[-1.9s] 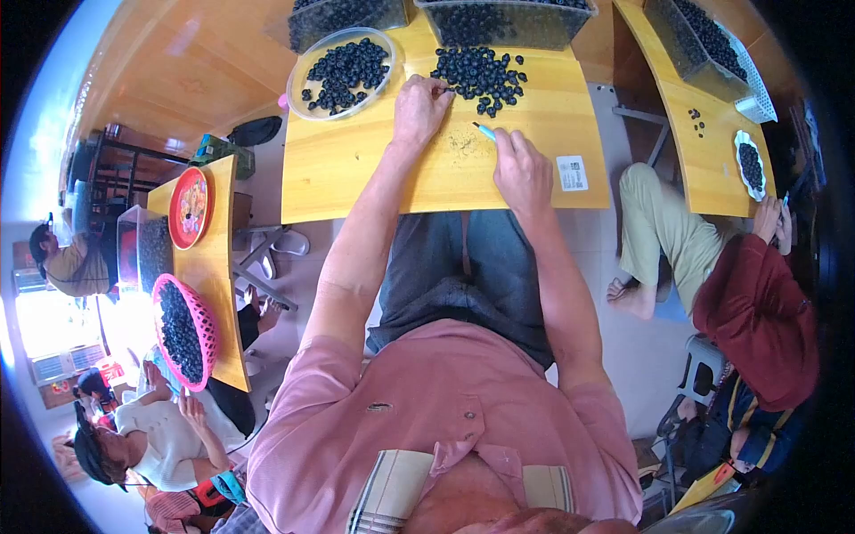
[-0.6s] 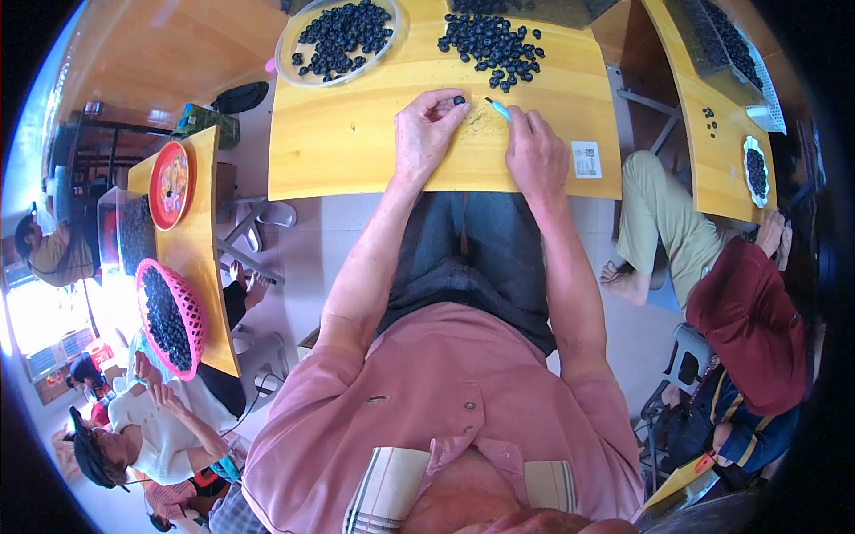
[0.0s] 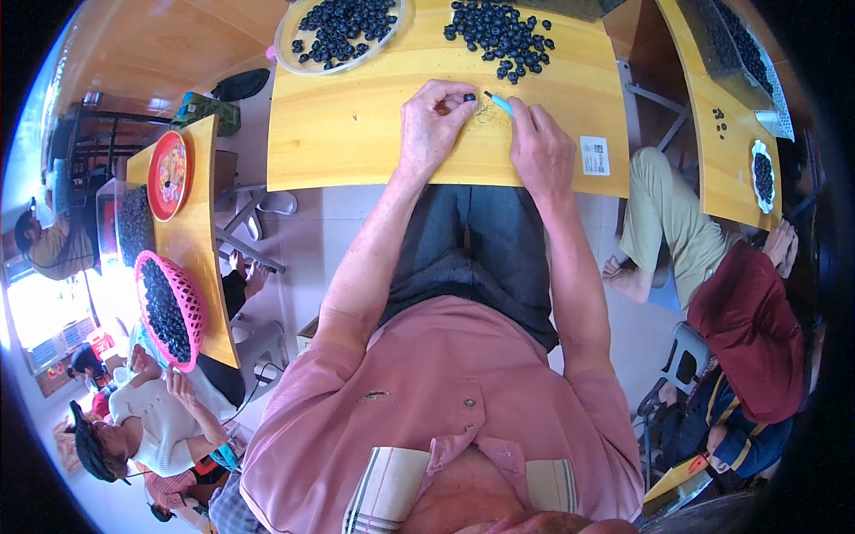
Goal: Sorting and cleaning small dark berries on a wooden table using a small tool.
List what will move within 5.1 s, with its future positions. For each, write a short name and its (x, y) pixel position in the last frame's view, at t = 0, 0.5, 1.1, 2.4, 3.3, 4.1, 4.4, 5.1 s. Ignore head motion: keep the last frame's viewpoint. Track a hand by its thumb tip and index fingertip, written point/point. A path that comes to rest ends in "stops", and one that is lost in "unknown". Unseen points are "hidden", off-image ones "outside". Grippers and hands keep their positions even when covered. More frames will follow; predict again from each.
small dark berry: hidden hidden hidden (453, 46) (464, 66) (483, 96) (482, 96) (444, 74)
left hand: (474, 105)/(467, 90) (479, 108)/(471, 85) (477, 104)/(462, 86) (448, 52)/(449, 41) (467, 75)/(463, 61) (487, 104)/(482, 82) (486, 103)/(474, 79) (448, 76)/(438, 64)

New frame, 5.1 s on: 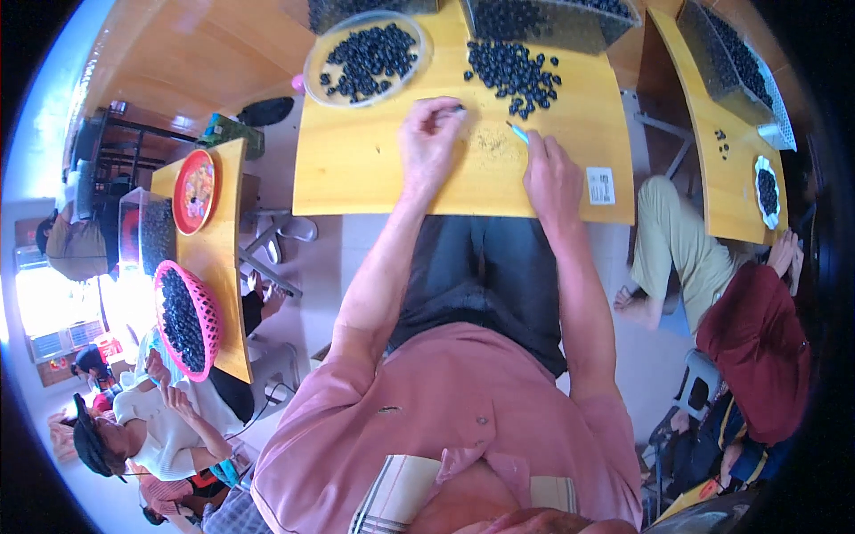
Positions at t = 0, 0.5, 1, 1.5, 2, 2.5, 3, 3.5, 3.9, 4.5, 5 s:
small dark berry: (468, 76) (468, 76) (465, 70) (483, 123) (491, 130) (490, 129) (449, 98) hidden hidden hidden hidden
small dark berry: hidden hidden hidden hidden hidden hidden hidden hidden (491, 91) (455, 86) (488, 124)
left hand: (462, 111)/(453, 99) (445, 68)/(443, 56) (468, 78)/(462, 71) (487, 128)/(478, 111) (494, 136)/(487, 116) (495, 136)/(482, 110) (453, 104)/(448, 94) (480, 93)/(479, 79) (497, 100)/(491, 87) (444, 86)/(450, 79) (492, 129)/(484, 110)

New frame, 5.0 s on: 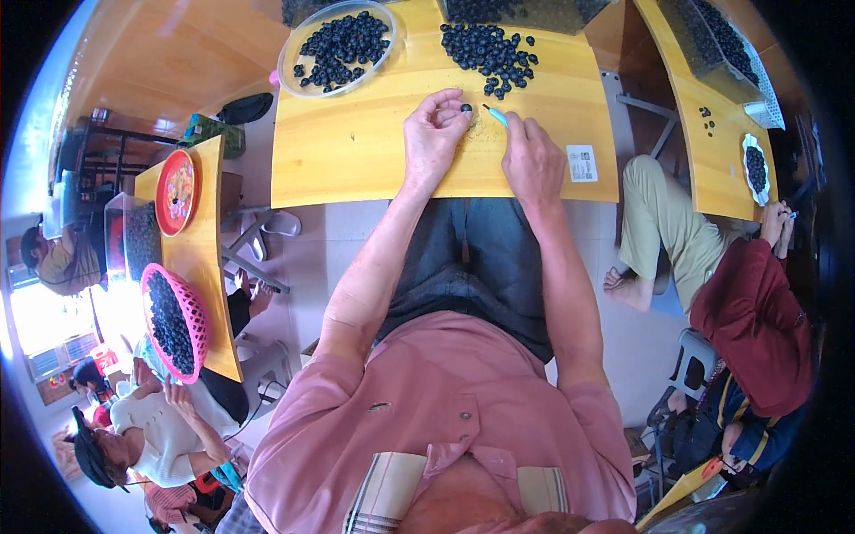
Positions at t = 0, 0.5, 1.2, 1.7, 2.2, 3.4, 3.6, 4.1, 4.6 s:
small turquoise-handled knife: (497, 116) (487, 123) (492, 115) (496, 115) (515, 107) (505, 113) (500, 115) (489, 123) (491, 118)
small dark berry: (465, 108) (470, 114) (471, 116) (388, 66) hidden hidden hidden hidden hidden
small dark berry: hidden hidden hidden hidden (487, 81) (467, 104) (465, 109) (472, 114) (471, 114)
left hand: (469, 113)/(461, 95) (473, 120)/(463, 98) (472, 121)/(462, 98) (387, 73)/(383, 62) (478, 87)/(476, 78) (470, 111)/(470, 98) (471, 116)/(469, 104) (476, 121)/(468, 97) (476, 121)/(468, 98)

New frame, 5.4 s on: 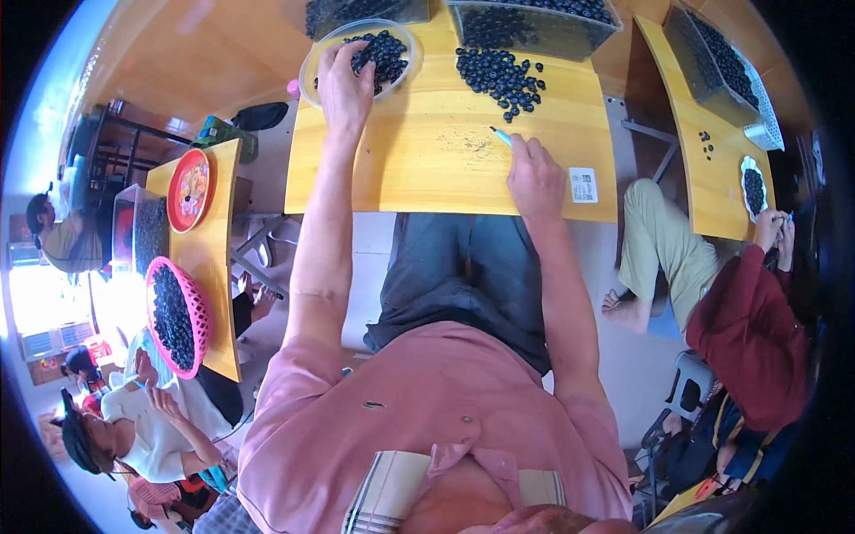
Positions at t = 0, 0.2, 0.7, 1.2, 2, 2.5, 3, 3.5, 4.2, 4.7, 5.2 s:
small dark berry: hidden hidden hidden hidden hidden hidden hidden hidden (462, 90) (476, 130) (483, 136)
left hand: (380, 66)/(376, 52) (451, 80)/(451, 70) (510, 117)/(503, 107) (474, 131)/(472, 120) (484, 144)/(477, 125) (480, 142)/(469, 124) (455, 125)/(451, 114) (430, 81)/(432, 68) (467, 99)/(466, 90) (481, 137)/(476, 124) (483, 142)/(479, 125)

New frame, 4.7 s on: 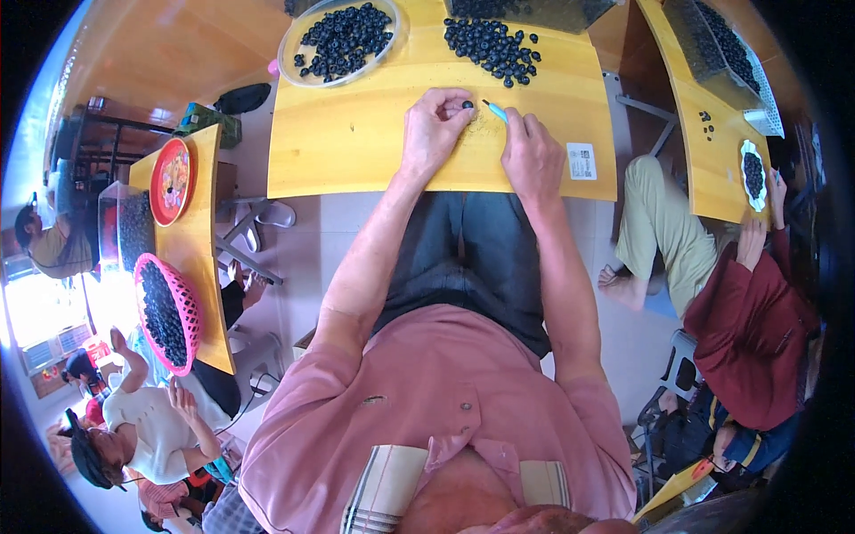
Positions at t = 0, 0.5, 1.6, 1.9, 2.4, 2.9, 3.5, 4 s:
small dark berry: (466, 104) (474, 111) (473, 111) (474, 111) (447, 90) hidden hidden hidden
small dark berry: hidden hidden hidden hidden hidden hidden (453, 63) (453, 92)
left hand: (472, 112)/(466, 99) (475, 117)/(470, 99) (474, 117)/(465, 97) (476, 117)/(466, 97) (446, 96)/(445, 81) (439, 53)/(439, 42) (459, 70)/(454, 59) (458, 102)/(453, 87)

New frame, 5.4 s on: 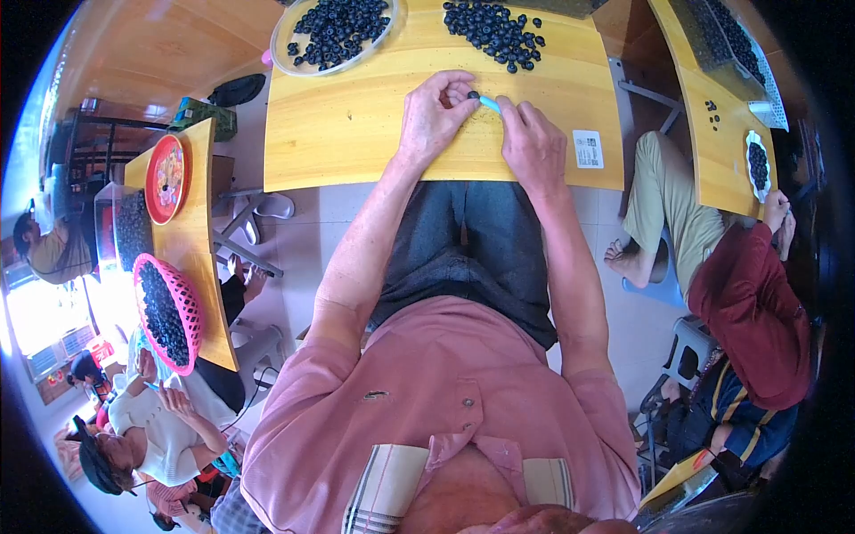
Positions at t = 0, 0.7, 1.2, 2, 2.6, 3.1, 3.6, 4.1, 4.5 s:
small dark berry: hidden hidden hidden hidden (448, 30) (461, 80) (469, 90) (474, 93) (476, 95)
left hand: (478, 103)/(469, 79) (477, 102)/(467, 76) (478, 101)/(465, 76) (359, 17)/(356, 5) (453, 38)/(454, 26) (466, 85)/(460, 78) (474, 97)/(467, 87) (478, 99)/(470, 79) (480, 102)/(471, 80)

